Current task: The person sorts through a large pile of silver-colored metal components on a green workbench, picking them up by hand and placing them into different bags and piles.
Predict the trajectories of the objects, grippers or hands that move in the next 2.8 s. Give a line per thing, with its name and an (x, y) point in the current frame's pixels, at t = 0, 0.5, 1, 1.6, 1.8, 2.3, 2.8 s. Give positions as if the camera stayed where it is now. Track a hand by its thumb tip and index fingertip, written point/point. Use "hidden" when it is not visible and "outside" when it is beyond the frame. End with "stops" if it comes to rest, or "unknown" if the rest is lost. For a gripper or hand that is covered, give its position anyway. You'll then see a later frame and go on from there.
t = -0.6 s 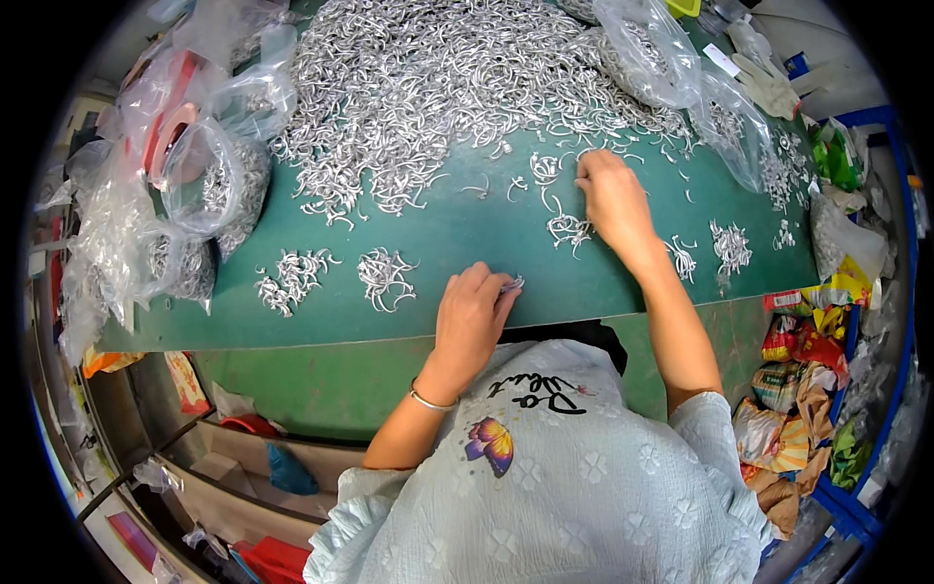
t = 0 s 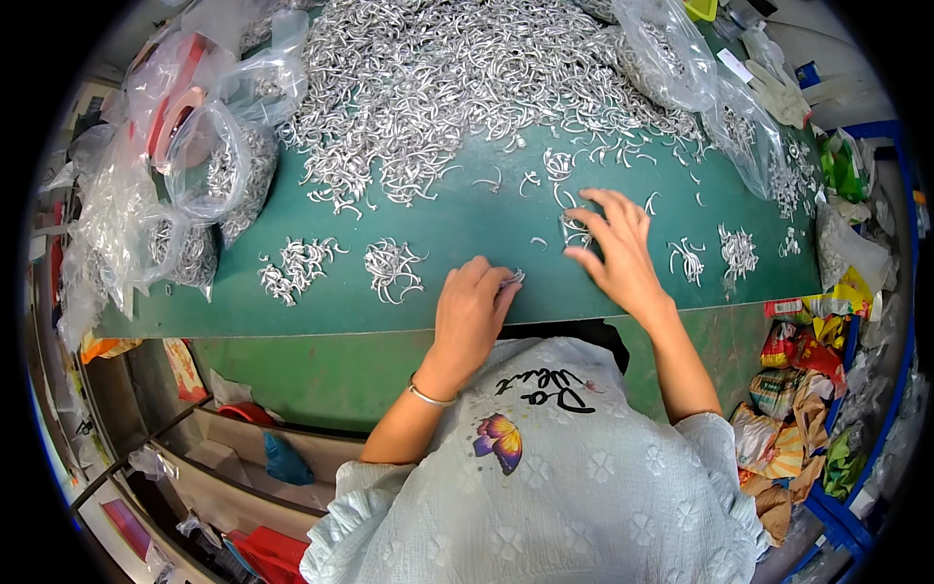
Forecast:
cluster of curved silver metal pieces: (575, 229) (635, 196) stops
small bunch of curved silver metal pieces: (512, 279) (506, 268) (488, 272) (466, 277) (458, 278) (459, 290) (450, 296)
left hand: (514, 288)/(509, 277) (508, 276)/(502, 268) (517, 267)/(517, 247) (465, 265)/(471, 234) (457, 283)/(462, 246) (452, 288)/(461, 258) (448, 300)/(455, 266)
right hand: (577, 238)/(583, 213) (541, 187)/(547, 177) (581, 228)/(582, 204) (553, 243)/(556, 226) (544, 246)/(547, 238) (529, 249)/(528, 243) (529, 243)/(530, 238)

